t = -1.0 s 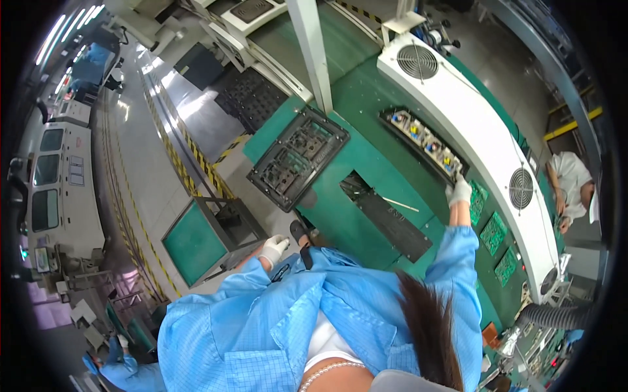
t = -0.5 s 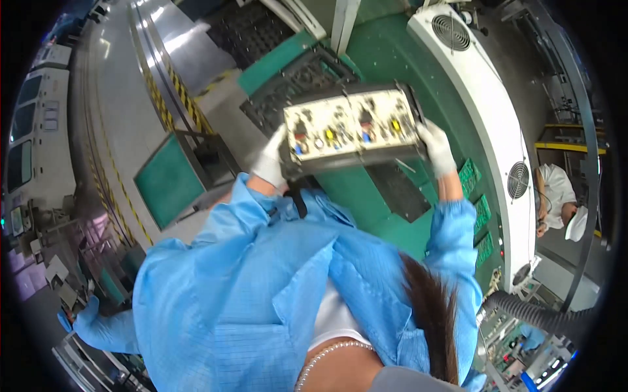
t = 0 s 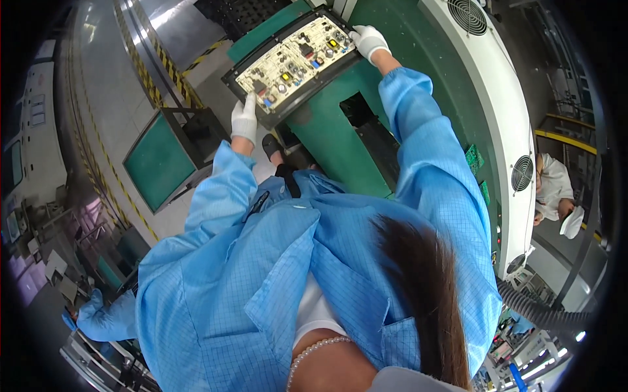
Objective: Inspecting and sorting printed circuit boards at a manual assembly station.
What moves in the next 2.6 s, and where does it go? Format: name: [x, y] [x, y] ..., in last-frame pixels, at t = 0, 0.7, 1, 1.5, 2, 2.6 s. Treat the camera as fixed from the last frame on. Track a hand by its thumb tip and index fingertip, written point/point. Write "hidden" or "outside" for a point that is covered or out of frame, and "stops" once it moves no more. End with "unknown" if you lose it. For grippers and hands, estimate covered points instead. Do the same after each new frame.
left hand: [248, 93]/[251, 94] [256, 90]/[251, 102] [257, 91]/[251, 103] [243, 71]/[233, 64] [242, 72]/[237, 66] [285, 40]/[275, 31]
right hand: [347, 33]/[351, 30] [354, 46]/[369, 42] [348, 50]/[362, 39] [276, 117]/[277, 98] [276, 121]/[275, 104] [319, 86]/[316, 68]

